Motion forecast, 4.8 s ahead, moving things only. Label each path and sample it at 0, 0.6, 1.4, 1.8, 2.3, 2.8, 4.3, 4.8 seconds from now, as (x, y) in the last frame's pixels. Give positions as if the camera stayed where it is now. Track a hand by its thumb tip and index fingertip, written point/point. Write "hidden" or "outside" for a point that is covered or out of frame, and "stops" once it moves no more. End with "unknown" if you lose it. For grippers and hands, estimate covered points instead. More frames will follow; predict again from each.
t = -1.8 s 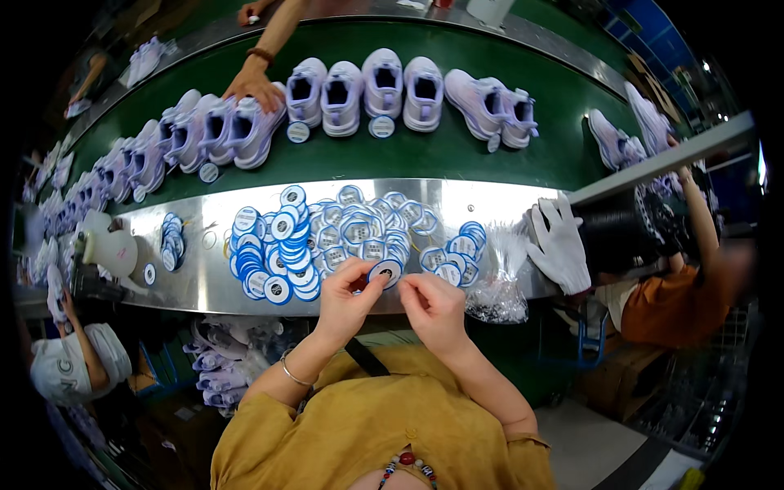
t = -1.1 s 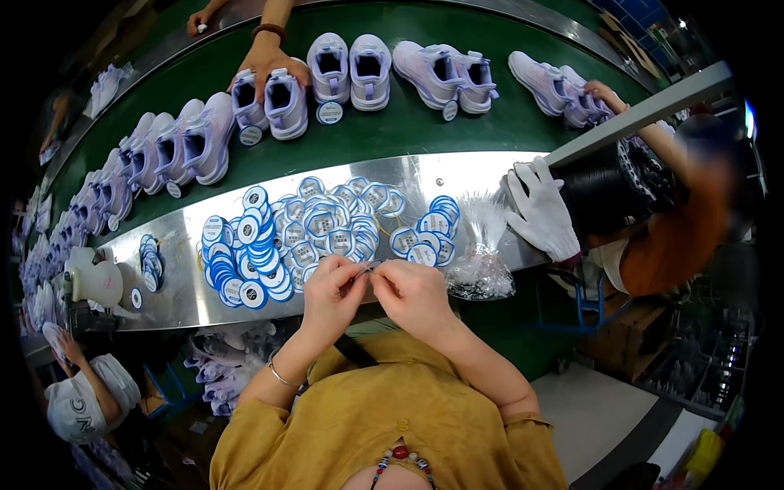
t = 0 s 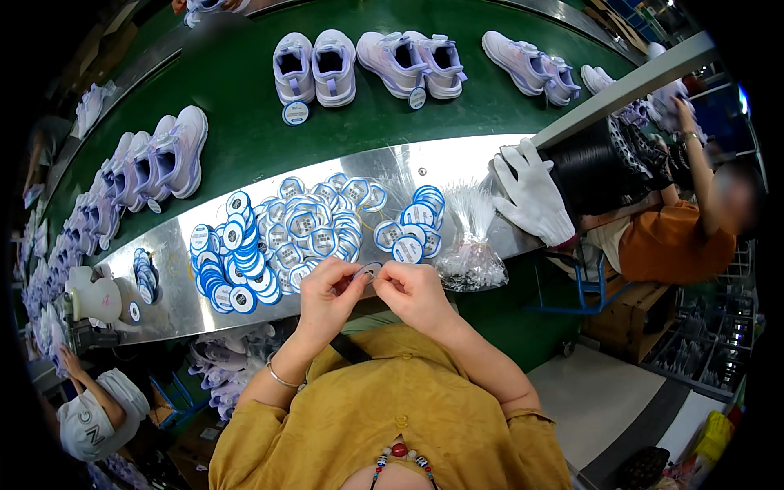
round blue and white tag: (370, 271) (380, 263) (356, 278) (362, 283) (379, 287) (404, 249) stops
clear plastic loop fastener: hidden hidden hidden hidden hidden hidden (490, 181) (516, 185)
left hand: (367, 277)/(362, 274) (371, 270)/(371, 263) (355, 282)/(352, 275) (360, 289)/(358, 282) (361, 281)/(363, 284) (363, 188)/(360, 192) (478, 260)/(483, 229) (475, 263)/(490, 240)
right hand: (380, 281)/(385, 285) (385, 276)/(391, 281) (369, 284)/(375, 287) (369, 285)/(374, 288) (376, 299)/(382, 287) (380, 271)/(403, 263) (497, 175)/(497, 178) (550, 173)/(545, 166)

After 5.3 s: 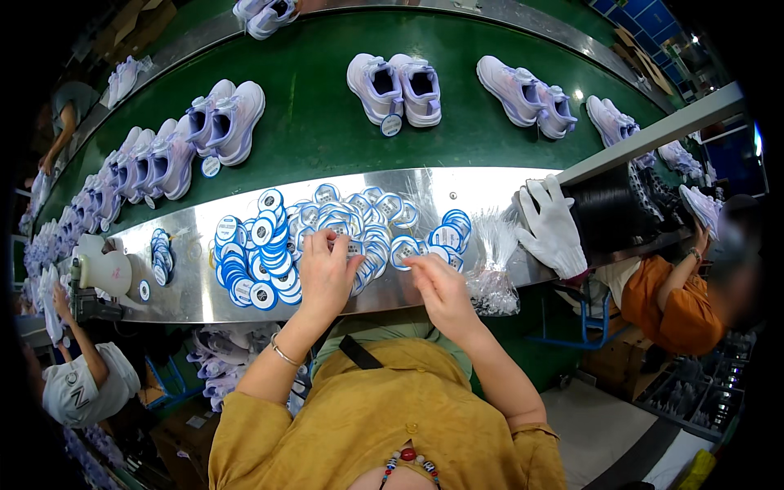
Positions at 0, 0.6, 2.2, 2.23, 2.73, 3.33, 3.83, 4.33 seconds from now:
round blue and white tag: hidden hidden (264, 232) (263, 234) (257, 246) (311, 253) (372, 262) (408, 297)
round grey printed tag: hidden (348, 257) (350, 289) (350, 289) (347, 289) (345, 288) hidden hidden
clear plastic loop fastener: (405, 261) (378, 270) (350, 282) (350, 282) (347, 279) (345, 276) (384, 270) (400, 303)
left hand: (359, 259)/(346, 239) (353, 262)/(338, 245) (271, 238)/(251, 227) (270, 238)/(251, 228) (258, 249)/(248, 243) (308, 257)/(301, 252) (372, 267)/(368, 262) (394, 298)/(394, 303)
right hand: (418, 271)/(411, 260) (378, 272)/(382, 269) (351, 284)/(358, 285) (351, 284)/(358, 285) (349, 281)/(354, 283) (347, 278)/(352, 277) (386, 273)/(392, 277) (402, 312)/(406, 308)

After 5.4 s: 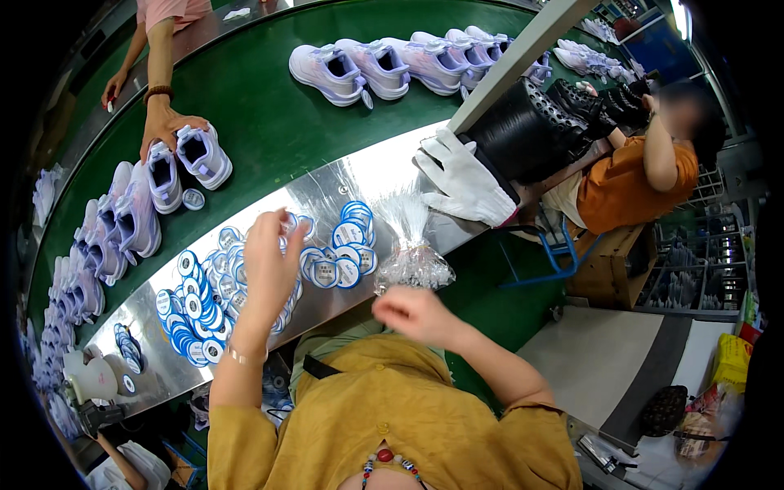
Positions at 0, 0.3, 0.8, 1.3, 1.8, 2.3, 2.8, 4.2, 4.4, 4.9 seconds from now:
clear plastic loop fastener: hidden hidden hidden hidden hidden hidden hidden (472, 195) (406, 235) (285, 317)
left hand: (309, 239)/(299, 228) (339, 387)/(336, 382) (330, 405)/(330, 396) (335, 387)/(330, 382) (339, 389)/(336, 384) (340, 393)/(341, 384) (362, 328)/(365, 321) (414, 269)/(416, 242) (361, 296)/(361, 283) (274, 333)/(251, 313)
right hand: (383, 313)/(381, 308) (403, 376)/(401, 374) (413, 393)/(399, 381) (411, 383)/(402, 375) (413, 381)/(412, 373) (423, 378)/(415, 370) (434, 225)/(434, 225) (493, 187)/(485, 182) (413, 241)/(408, 237) (292, 322)/(291, 316)

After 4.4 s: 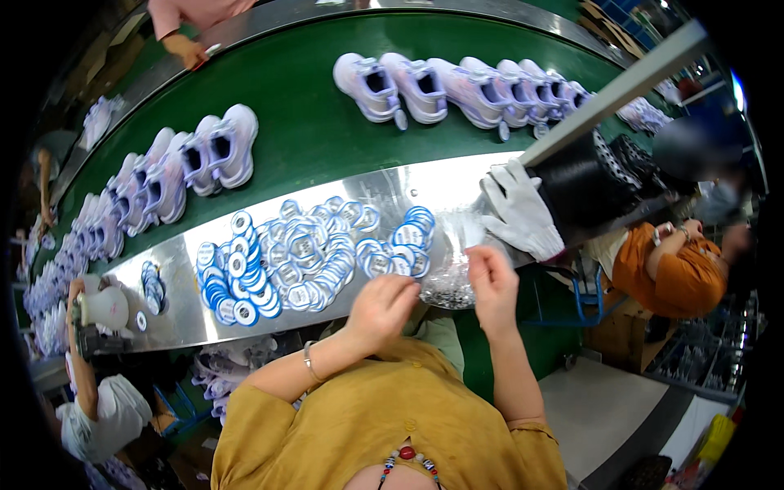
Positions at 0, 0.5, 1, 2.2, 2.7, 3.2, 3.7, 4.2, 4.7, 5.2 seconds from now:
round blue and white tag: hidden (238, 263) (238, 263) (238, 263) (238, 263) (238, 263) (238, 263) (238, 263) (243, 271) (315, 262)
round grey printed tag: hidden (303, 293) (302, 291) (329, 264) (325, 279) (339, 277) (353, 301) (330, 306) (330, 304) hidden
clear plastic loop fastener: (467, 251) (328, 298) (330, 290) (342, 258) (337, 274) (350, 271) (351, 284) (329, 293) (329, 293) (333, 277)
left hand: (407, 297)/(413, 285) (310, 310)/(294, 285) (302, 302)/(295, 288) (312, 278)/(311, 272) (308, 275)/(305, 261) (340, 273)/(342, 272) (343, 285)/(343, 284) (279, 281)/(270, 272) (249, 269)/(231, 252) (318, 268)/(321, 252)
right hand: (472, 258)/(468, 253) (334, 305)/(334, 299) (328, 288)/(332, 289) (343, 259)/(346, 262) (339, 276)/(343, 278) (354, 274)/(360, 274) (357, 286)/(354, 285) (329, 300)/(333, 297) (329, 296)/(333, 296) (338, 283)/(338, 280)

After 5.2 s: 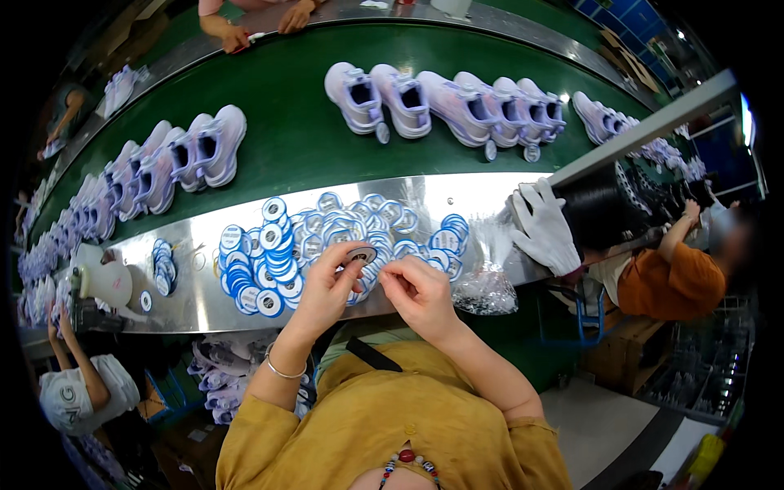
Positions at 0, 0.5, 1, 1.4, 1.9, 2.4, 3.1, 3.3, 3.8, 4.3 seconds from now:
round blue and white tag: (360, 256) (405, 265) (423, 278) (438, 287) (447, 259) (453, 258) hidden hidden hidden hidden
clear plastic loop fastener: (381, 272) (412, 272) (421, 277) (430, 283) (447, 219) hidden hidden hidden hidden hidden
left hand: (361, 263)/(364, 248) (398, 273)/(391, 266) (413, 279)/(414, 278) (425, 279)/(423, 282) (445, 194)/(442, 199) (432, 177)/(424, 159) (491, 287)/(505, 254) stops
right hand: (385, 278)/(386, 275) (414, 277)/(420, 279) (429, 282)/(433, 283) (428, 298)/(435, 285) (459, 265)/(463, 268) (515, 224)/(514, 226) (508, 218)/(510, 215) (509, 216)/(509, 213) (527, 209)/(526, 209) (529, 208)/(527, 210)

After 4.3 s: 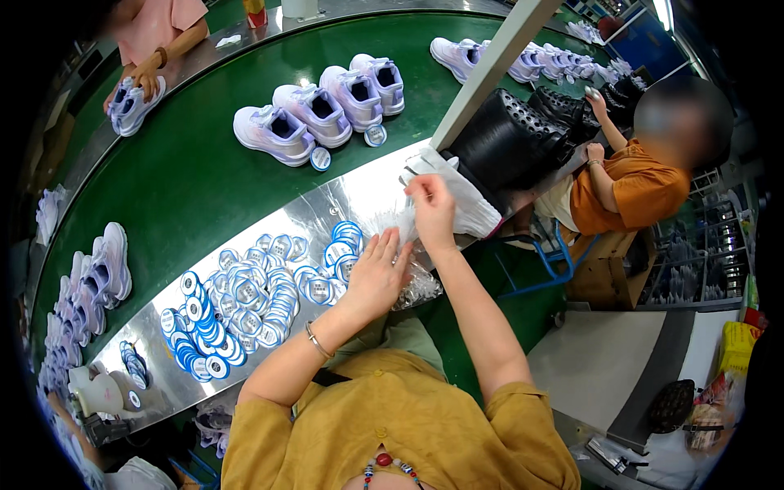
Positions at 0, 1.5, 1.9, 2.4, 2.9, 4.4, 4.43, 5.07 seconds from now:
round grey printed tag: hidden hidden hidden hidden hidden (257, 296) (258, 296) (276, 345)
clear plastic loop fastener: hidden (411, 182) (444, 151) (423, 210) (306, 314) (262, 288) (262, 289) (266, 330)
left hand: (407, 273)/(409, 241) (410, 274)/(412, 240) (407, 277)/(412, 244) (324, 299)/(323, 282) (235, 316)/(219, 302) (259, 298)/(259, 298) (259, 299)/(259, 300) (260, 334)/(261, 332)
right hand: (416, 181)/(415, 184) (426, 167)/(427, 167) (466, 144)/(465, 146) (429, 213)/(427, 205) (308, 314)/(310, 311) (267, 289)/(270, 286) (267, 290)/(270, 287) (267, 331)/(271, 328)

